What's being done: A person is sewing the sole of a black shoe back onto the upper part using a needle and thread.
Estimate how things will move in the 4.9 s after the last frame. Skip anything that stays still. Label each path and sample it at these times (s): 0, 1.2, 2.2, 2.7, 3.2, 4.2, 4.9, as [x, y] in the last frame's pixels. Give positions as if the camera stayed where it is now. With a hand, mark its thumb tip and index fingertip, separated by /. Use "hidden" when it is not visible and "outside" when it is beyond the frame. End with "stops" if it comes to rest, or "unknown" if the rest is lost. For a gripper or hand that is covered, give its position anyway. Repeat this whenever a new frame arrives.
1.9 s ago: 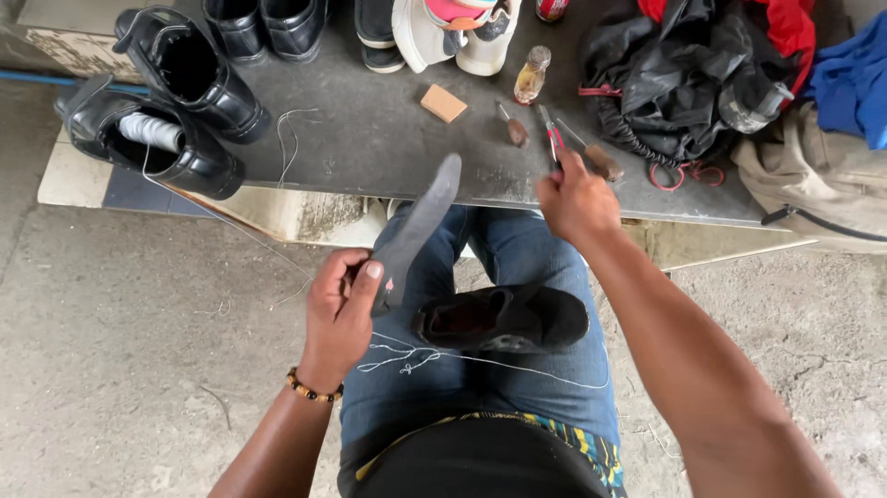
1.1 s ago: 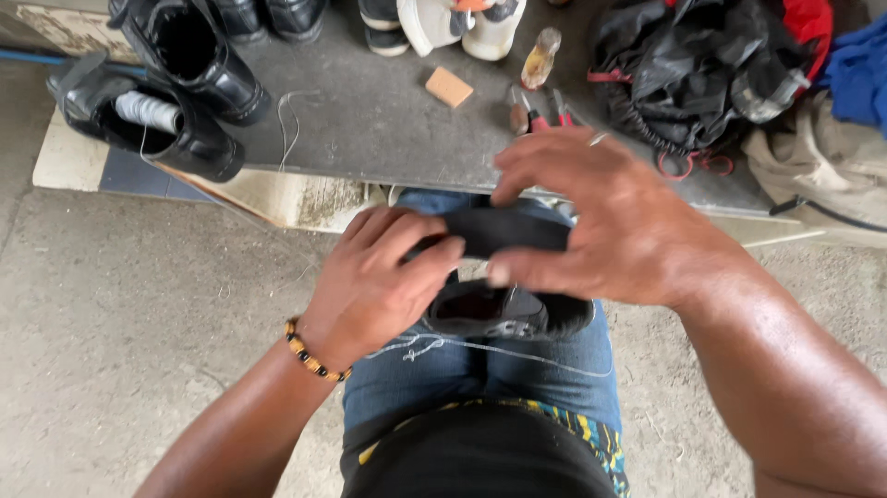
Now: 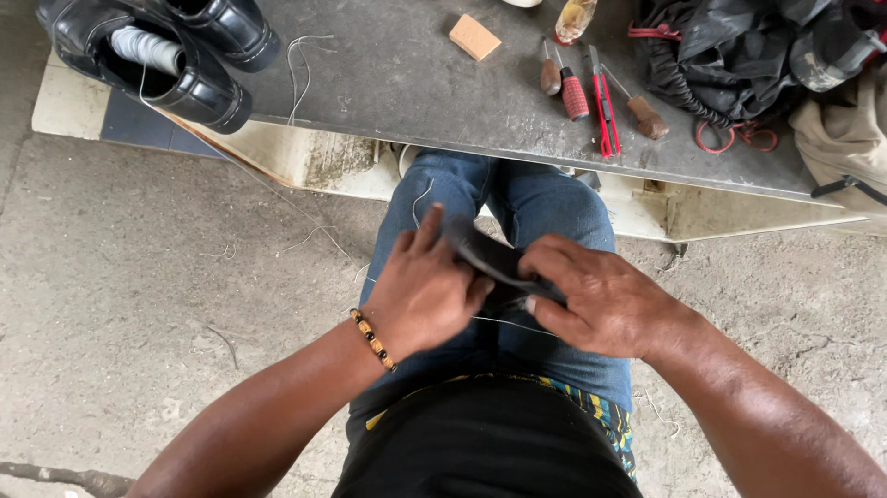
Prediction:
black sport shoe: [507, 288] [492, 280] [484, 269] stops
dark grey insole: [496, 260] [474, 269] [475, 258] stops
left hand: [486, 292]/[472, 279] [458, 294]/[477, 249] [445, 293]/[446, 275] [456, 265]/[430, 253] [459, 258]/[436, 265] [455, 265]/[434, 270] [454, 273]/[441, 264]
right hand: [529, 306]/[522, 277] [510, 281]/[491, 271] [498, 285]/[509, 281] [506, 289]/[486, 269] [494, 296]/[489, 279] [497, 304]/[487, 271] [495, 309]/[492, 280]

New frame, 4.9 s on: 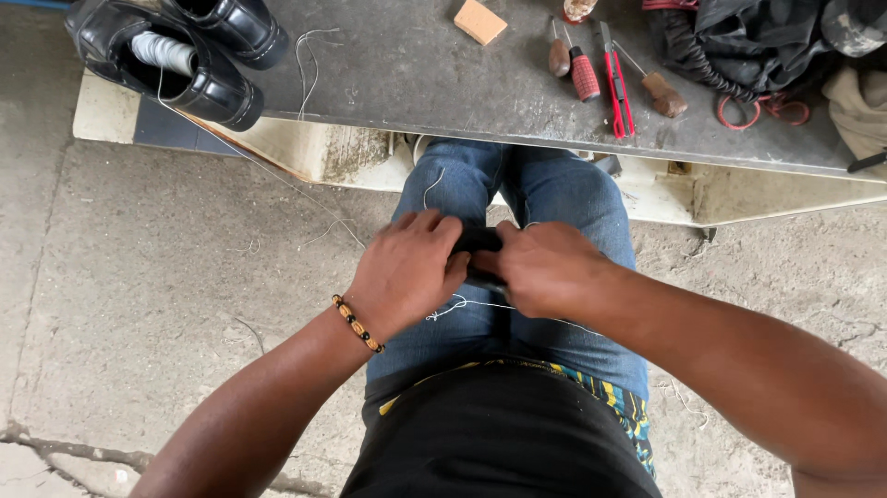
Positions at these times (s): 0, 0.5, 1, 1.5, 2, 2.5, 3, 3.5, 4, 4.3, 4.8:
black sport shoe: [493, 259] [515, 265] [504, 259] [514, 270] [517, 270] [517, 268] [515, 267] [510, 266] [518, 271] [528, 271] [534, 274]
dark grey insole: [478, 245] [512, 265] [512, 272] [497, 256] [492, 253] hidden hidden hidden hidden hidden hidden
left hand: [462, 260]/[449, 251] [467, 299]/[474, 271] [462, 308]/[479, 263] [492, 309]/[476, 271] [504, 279]/[497, 212] [498, 288]/[499, 251] [503, 278]/[497, 261] [484, 247]/[487, 243] [537, 223]/[530, 274] [539, 215]/[558, 267] [537, 308]/[505, 290]
right hand: [505, 296]/[501, 266] [571, 211]/[534, 197] [530, 254]/[510, 219] [538, 269]/[518, 232] [526, 270]/[514, 234] [524, 268]/[512, 226] [530, 265]/[517, 225] [532, 268]/[523, 229] [518, 267]/[512, 231] [516, 277]/[511, 248] [606, 262]/[616, 240]

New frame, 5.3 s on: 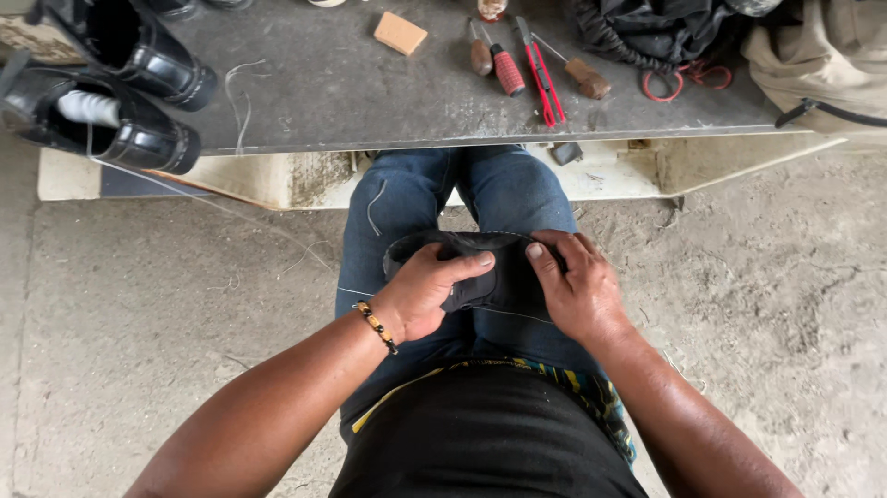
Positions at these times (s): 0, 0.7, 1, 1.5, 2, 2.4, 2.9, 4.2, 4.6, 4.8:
black sport shoe: [485, 273] [495, 284] [484, 285] [483, 284] [486, 280] [487, 280] [480, 282] [472, 298] [474, 296] [483, 295]
left hand: [500, 257]/[497, 255] [483, 277]/[485, 275] [422, 301]/[438, 279] [443, 305]/[446, 272] [454, 284]/[454, 261] [456, 270]/[449, 265] [437, 295]/[445, 283] [475, 307]/[475, 313] [481, 310]/[486, 303] [509, 329]/[518, 301]
right hand: [535, 242]/[534, 232] [550, 247]/[535, 234] [540, 244]/[530, 234] [529, 244]/[521, 228] [528, 248]/[525, 229] [538, 249]/[530, 233] [531, 248]/[518, 227] [522, 257]/[506, 242] [526, 261]/[513, 247] [538, 257]/[528, 243]

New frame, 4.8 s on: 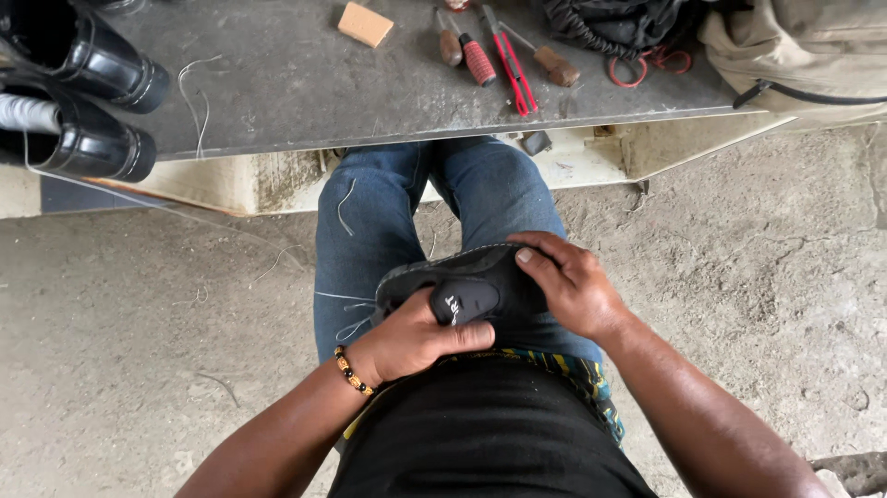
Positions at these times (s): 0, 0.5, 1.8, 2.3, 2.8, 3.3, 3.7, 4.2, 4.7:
black sport shoe: [468, 288] [477, 284] [499, 272] [490, 279] [489, 275] [489, 273] [487, 274] [493, 274] [494, 281]
left hand: [498, 319]/[505, 291] [490, 307]/[497, 283] [528, 285]/[544, 266] [389, 276]/[397, 265] [452, 293]/[458, 261] [432, 281]/[444, 259] [446, 283]/[448, 263] [473, 260]/[488, 265] [489, 274]/[520, 270]
right hand: [521, 247]/[509, 234] [524, 243]/[511, 234] [547, 237]/[531, 225] [551, 231]/[534, 226] [547, 236]/[532, 228] [541, 230]/[525, 222] [547, 230]/[529, 222] [545, 236]/[527, 226] [545, 241]/[527, 232]

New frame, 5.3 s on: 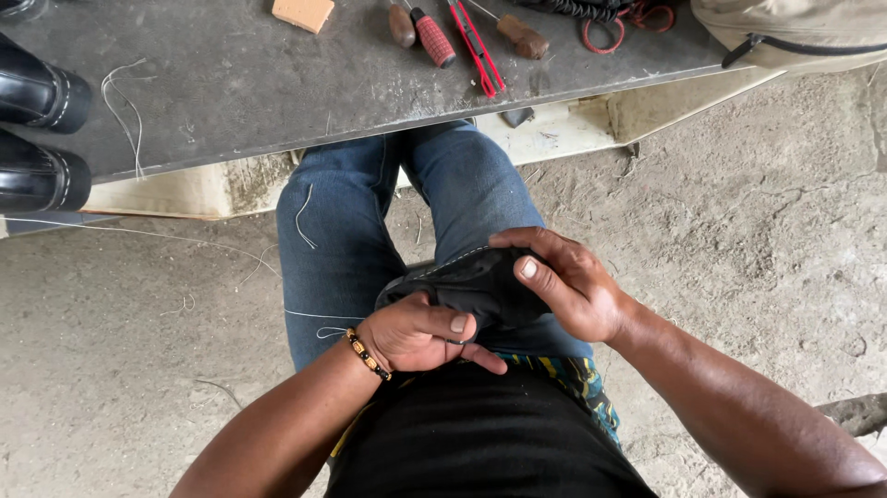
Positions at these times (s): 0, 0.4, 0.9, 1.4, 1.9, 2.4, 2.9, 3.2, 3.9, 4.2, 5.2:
black sport shoe: [468, 289] [461, 277] [462, 299] [466, 308] [462, 267] [474, 266] [433, 272] [424, 267] [415, 272] [415, 265] [411, 252]
left hand: [472, 328]/[503, 301] [480, 305]/[492, 276] [489, 351]/[514, 302] [493, 368]/[530, 321] [409, 333]/[399, 276] [417, 365]/[402, 331] [419, 344]/[422, 306] [402, 349]/[400, 301] [377, 331]/[373, 313] [384, 329]/[380, 307] [373, 258]/[374, 259]
right hand: [517, 257]/[490, 235] [503, 246]/[475, 225] [513, 262]/[474, 238] [526, 280]/[484, 249] [516, 210]/[507, 223] [539, 205]/[498, 230] [419, 302]/[430, 233] [453, 269]/[434, 244] [431, 279]/[424, 242] [431, 273]/[424, 239] [415, 269]/[407, 232]

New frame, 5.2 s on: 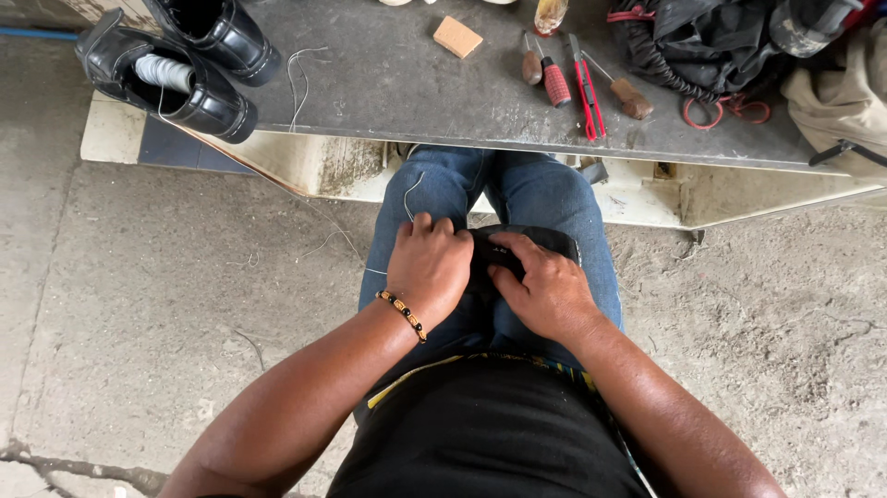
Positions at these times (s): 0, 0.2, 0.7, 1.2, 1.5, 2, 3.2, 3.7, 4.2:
black sport shoe: [491, 256] [490, 254] [489, 259] [487, 263] [485, 262] [496, 262] [473, 300] [469, 279] [348, 88]
left hand: [456, 252]/[455, 254] [454, 251]/[453, 252] [461, 307]/[452, 283] [441, 323]/[444, 288] [448, 311]/[452, 279] [494, 328]/[472, 266] [497, 347]/[485, 355] [436, 255]/[436, 262] [391, 126]/[379, 116]
right hand: [492, 270]/[493, 238] [494, 271]/[493, 236] [497, 269]/[494, 240] [490, 273]/[489, 244] [488, 270]/[490, 241] [567, 238]/[571, 225] [507, 303]/[497, 266] [514, 330]/[512, 264] [526, 304]/[517, 267]

